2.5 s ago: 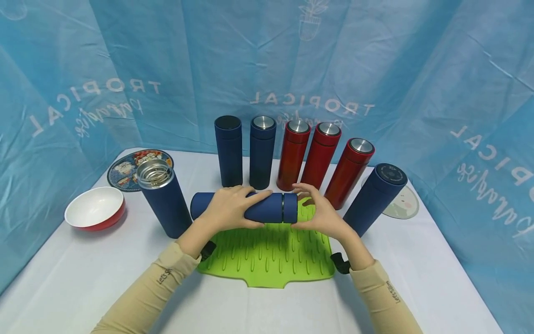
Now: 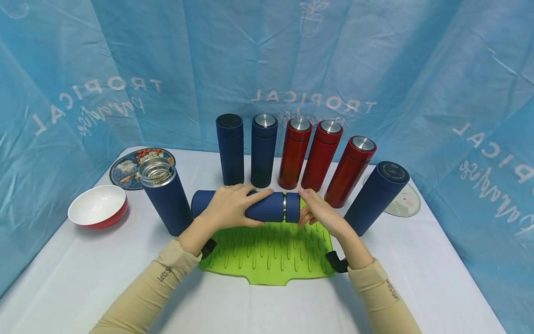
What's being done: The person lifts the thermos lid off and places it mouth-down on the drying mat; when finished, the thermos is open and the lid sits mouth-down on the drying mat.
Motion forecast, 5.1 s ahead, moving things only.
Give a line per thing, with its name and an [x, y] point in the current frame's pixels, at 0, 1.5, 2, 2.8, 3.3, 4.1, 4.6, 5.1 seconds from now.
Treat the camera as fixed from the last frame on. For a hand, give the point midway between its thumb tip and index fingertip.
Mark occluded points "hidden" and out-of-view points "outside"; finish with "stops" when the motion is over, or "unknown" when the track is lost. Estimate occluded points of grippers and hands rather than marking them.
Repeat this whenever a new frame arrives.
blue thermos body: [238, 206] [238, 206] [238, 206] [238, 189] [220, 166] [202, 161] [198, 163] [197, 163]
blue thermos lid with patterned black top: [293, 208] [293, 208] [294, 208] [300, 198] [296, 202] [296, 206] stops
left hand: [262, 208] [261, 208] [260, 208] [249, 185] [218, 156] [198, 149] [192, 149] [189, 147]
right hand: [292, 192] [289, 198] [287, 206] [295, 197] [289, 202] [287, 205] stops

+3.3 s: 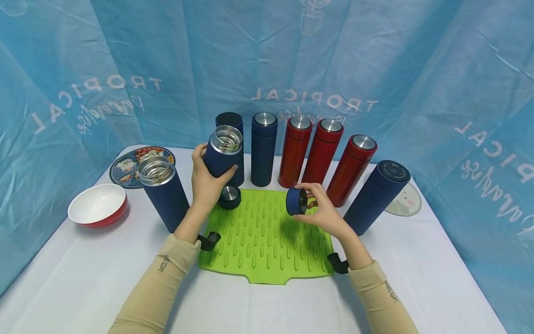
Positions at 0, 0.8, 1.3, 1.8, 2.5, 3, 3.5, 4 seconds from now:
blue thermos body: [219, 165] [202, 160] [198, 161] stops
blue thermos lid with patterned black top: [296, 201] [296, 205] [295, 206] [294, 207] [291, 204] [285, 198] [269, 192] [259, 194]
left hand: [217, 155] [198, 147] [192, 148] [189, 146] [210, 146] [219, 190] [207, 217] [205, 223]
right hand: [288, 201] [287, 204] [287, 205] [284, 206] [282, 203] [275, 196] [260, 190] [250, 191]

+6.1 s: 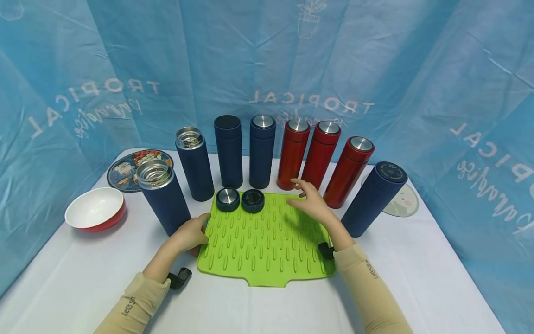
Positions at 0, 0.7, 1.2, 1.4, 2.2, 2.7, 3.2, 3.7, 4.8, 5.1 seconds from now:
blue thermos body: [229, 159] [229, 159] [229, 159] [229, 159] [229, 159] [229, 159] [230, 158] [230, 157] [247, 194] [244, 202]
blue thermos lid with plain black top: [227, 125] [227, 125] [227, 125] [227, 125] [227, 125] [227, 125] [227, 125] [226, 123] [295, 188] [295, 201]
left hand: [203, 227] [207, 218] [207, 218] [207, 218] [230, 162] [225, 144] [223, 143] [224, 140] [269, 190] [269, 202]
right hand: [283, 189] [312, 205] [310, 215] [309, 218] [308, 217] [308, 217] [308, 217] [308, 217] [307, 213] [300, 190]

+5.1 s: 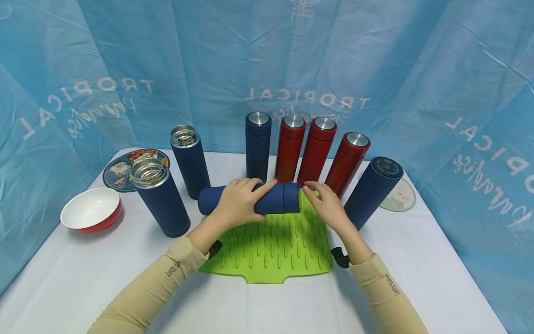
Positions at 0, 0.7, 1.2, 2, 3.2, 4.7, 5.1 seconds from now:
right hand: [297, 187] [284, 196] [283, 199] [286, 193] [285, 197] [288, 191] [285, 199]

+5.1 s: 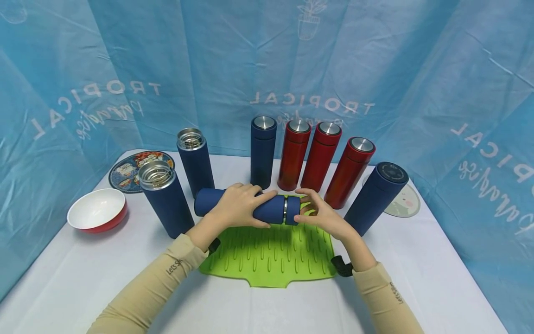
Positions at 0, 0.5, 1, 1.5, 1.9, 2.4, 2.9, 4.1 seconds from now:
blue thermos body: [240, 206] [241, 206] [241, 206] [243, 207] [246, 197] [236, 166] [233, 155] [234, 155]
blue thermos lid with plain black top: [294, 211] [294, 210] [296, 211] [301, 210] [304, 209] [305, 213] [304, 214] [304, 217]
left hand: [268, 210] [268, 210] [268, 210] [267, 208] [264, 193] [235, 148] [229, 137] [229, 139]
right hand: [290, 203] [293, 196] [292, 204] [295, 209] [298, 208] [298, 212] stops

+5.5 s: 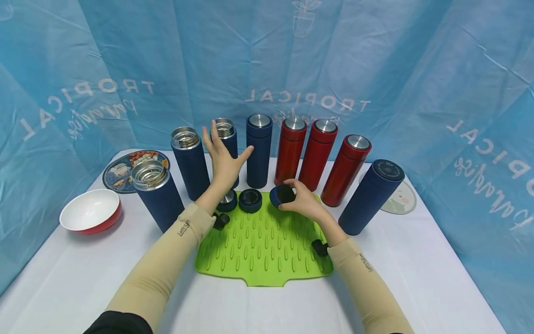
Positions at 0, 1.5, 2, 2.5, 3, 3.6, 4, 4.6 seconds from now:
left hand: [227, 134] [236, 154] [237, 155] [240, 157] [250, 155] [253, 151] stops
right hand: [275, 193] [270, 194] [293, 192] [304, 201] [307, 206] stops

